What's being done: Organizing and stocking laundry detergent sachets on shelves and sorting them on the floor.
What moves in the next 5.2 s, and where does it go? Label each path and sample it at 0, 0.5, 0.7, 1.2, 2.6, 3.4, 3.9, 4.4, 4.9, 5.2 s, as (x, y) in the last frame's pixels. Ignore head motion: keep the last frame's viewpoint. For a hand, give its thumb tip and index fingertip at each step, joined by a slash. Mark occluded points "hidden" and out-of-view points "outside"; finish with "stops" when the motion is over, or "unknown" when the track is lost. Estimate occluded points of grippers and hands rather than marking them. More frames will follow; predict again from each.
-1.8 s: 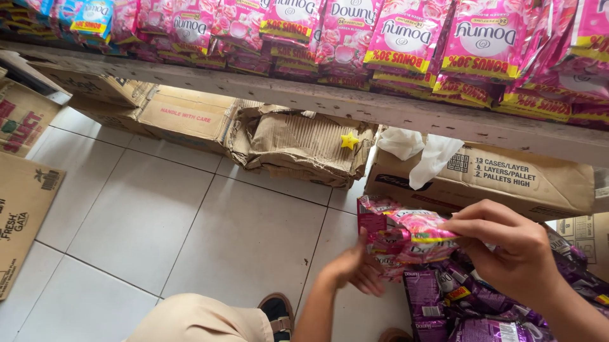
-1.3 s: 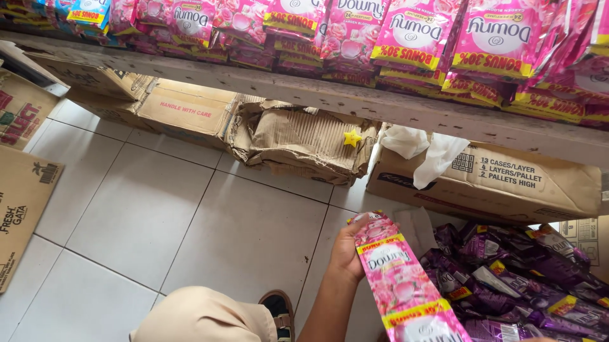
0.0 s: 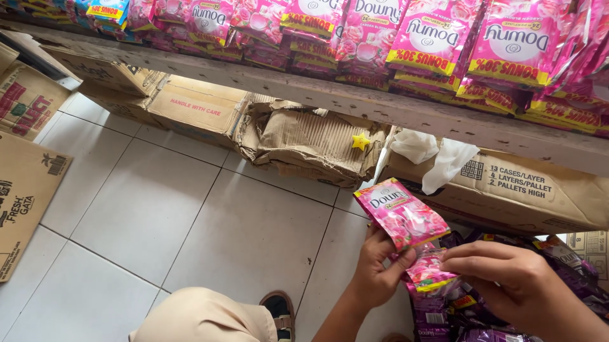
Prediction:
strip of pink Downy sachets: (414, 239) (429, 273) (407, 267) (369, 253) (398, 266) (415, 217) (439, 199) (455, 189) (478, 208) (468, 223)
left hand: (413, 252)/(418, 241) (365, 218)/(374, 218) (347, 212)/(356, 206) (343, 221)/(354, 214) (358, 223)/(382, 229) (415, 195)/(404, 171) (442, 171)/(434, 162) (413, 237)/(408, 199) (405, 287)/(411, 277) (397, 283)/(403, 281)
right hand: (470, 290)/(446, 271) (521, 297)/(504, 278) (483, 308)/(463, 297) (392, 292)/(380, 275) (422, 242)/(411, 230) (448, 202)/(447, 190) (474, 181)/(486, 152) (507, 176)/(511, 176) (584, 152)/(591, 153) (567, 160)/(572, 157)

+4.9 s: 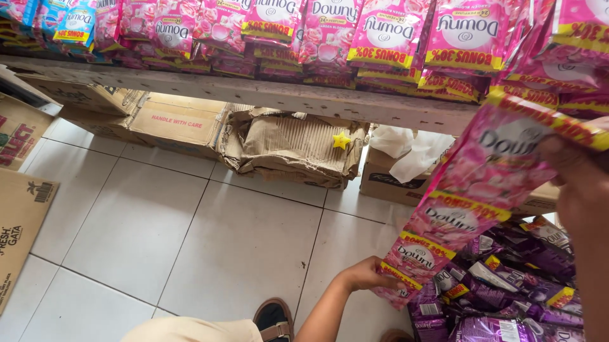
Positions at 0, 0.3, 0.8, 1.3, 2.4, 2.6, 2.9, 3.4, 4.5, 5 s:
strip of pink Downy sachets: (462, 204) (453, 220) (409, 261) (395, 255) (397, 153) (457, 43) outside outside outside outside
left hand: (399, 288)/(405, 277) (390, 284)/(397, 282) (384, 229)/(424, 240) (379, 237)/(411, 237) (397, 164)/(391, 127) (448, 75)/(445, 14) outside outside (341, 124)/(338, 106) (388, 239)/(390, 243)
right hand: (552, 145)/(559, 145) (538, 153)/(543, 150) (449, 273)/(428, 250) (431, 304)/(401, 290) (463, 223)/(453, 215) (483, 146)/(474, 135) (493, 49)/(485, 17) (476, 65)/(480, 16) (433, 205)/(434, 183) (425, 295)/(440, 264)

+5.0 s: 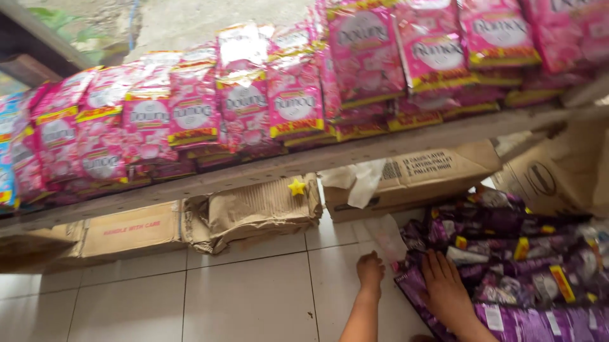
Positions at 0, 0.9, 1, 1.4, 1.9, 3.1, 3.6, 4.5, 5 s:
single pink Downy sachet: hidden hidden (428, 258) (425, 255) (379, 215) (295, 78) stops
translucent white wrapper scrap: (384, 237) (407, 236) (431, 237) (420, 239) (371, 245) (321, 234) stops
left hand: (373, 251)/(376, 254) (412, 251)/(408, 255) (420, 243)/(418, 246) (418, 228)/(414, 227) (375, 230)/(372, 228) (362, 229)/(341, 234) (415, 257)/(411, 255) (455, 248)/(434, 239) (527, 246)/(510, 238)
right hand: (424, 291)/(424, 257) (441, 282)/(443, 255) (436, 271)/(445, 240) (450, 266)/(426, 232) (409, 217)/(388, 196) (371, 209)/(360, 190) (501, 269)/(509, 252) outside/(573, 340) (584, 341)/(584, 335)

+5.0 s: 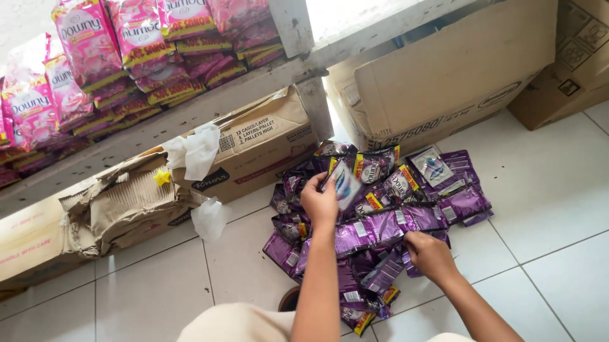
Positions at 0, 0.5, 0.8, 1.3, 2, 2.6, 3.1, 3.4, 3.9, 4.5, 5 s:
single white and purple Champion sachet: (343, 186) (349, 188) (349, 188) (353, 160) (384, 47) (412, 57) outside outside outside outside outside
purple-backed Champion sachet strip: (395, 266) (446, 256) stops
left hand: (334, 178)/(327, 176) (387, 195)/(368, 186) (377, 182)/(364, 179) (343, 150)/(321, 157) (386, 77)/(369, 67) (378, 80)/(382, 71) (390, 37)/(380, 28) (375, 22)/(347, 18) (379, 129)/(378, 128) (386, 131)/(384, 133) (392, 134)/(382, 131)
right hand: (407, 244)/(407, 240) (395, 232)/(397, 225) (383, 183)/(386, 161) (375, 169)/(378, 169) (417, 77)/(394, 55) (434, 85)/(423, 70) (412, 9)/outside outside (334, 27)/(331, 12) (324, 34)/(327, 12) (394, 53)/(395, 48)

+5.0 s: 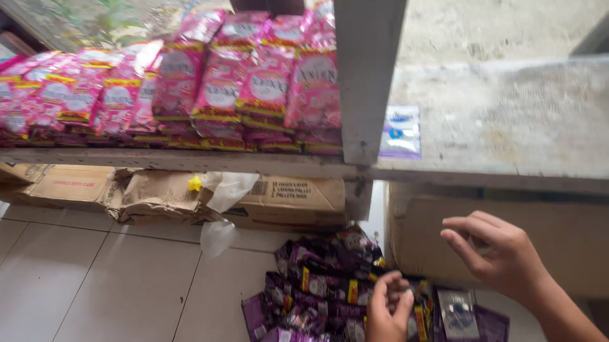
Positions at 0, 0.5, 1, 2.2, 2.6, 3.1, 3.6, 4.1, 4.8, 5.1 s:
strip of white and purple Champion sachets: (459, 314) (456, 303) (450, 304) (499, 291) (492, 286) (459, 289) (459, 287) (464, 298) (547, 251) (568, 260)
left hand: (409, 291)/(402, 277) (422, 307)/(422, 303) (421, 311)/(422, 309) (494, 273)/(492, 260) (456, 262)/(456, 246) (427, 255)/(434, 245) (436, 269)/(449, 257) (450, 269)/(464, 261) (491, 321)/(492, 293) (489, 320)/(488, 309)
right hand: (442, 234)/(448, 225) (460, 328)/(477, 320) (457, 320)/(468, 314) (513, 317)/(497, 295) (526, 297)/(512, 279) outside/(486, 320) (493, 307)/(477, 292) (487, 303)/(493, 272) (552, 260)/(553, 249) (597, 239)/(595, 229)

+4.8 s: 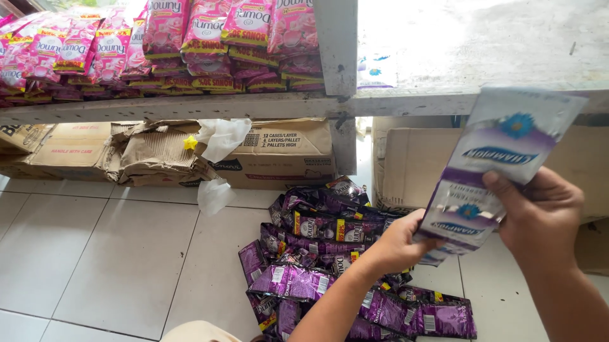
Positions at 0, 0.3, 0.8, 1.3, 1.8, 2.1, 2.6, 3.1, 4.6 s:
strip of white and purple Champion sachets: (490, 176) (507, 181) (444, 253) (438, 236) (402, 230) (381, 209) (362, 196) (345, 185) (379, 20)
left hand: (444, 246)/(447, 223) (440, 243)/(440, 234) (437, 242)/(441, 231) (419, 213)/(408, 227) (380, 192)/(408, 193) (367, 195)/(382, 186) (358, 199)/(365, 181) (317, 184)/(329, 172) (380, 152)/(384, 150)
right hand: (489, 177)/(491, 167) (529, 156)/(528, 148) (478, 214)/(479, 207) (450, 236)/(457, 227) (413, 283)/(397, 260) (397, 275)/(411, 210) (379, 207)/(394, 171) (361, 197)/(366, 180) (363, 68)/(358, 39)

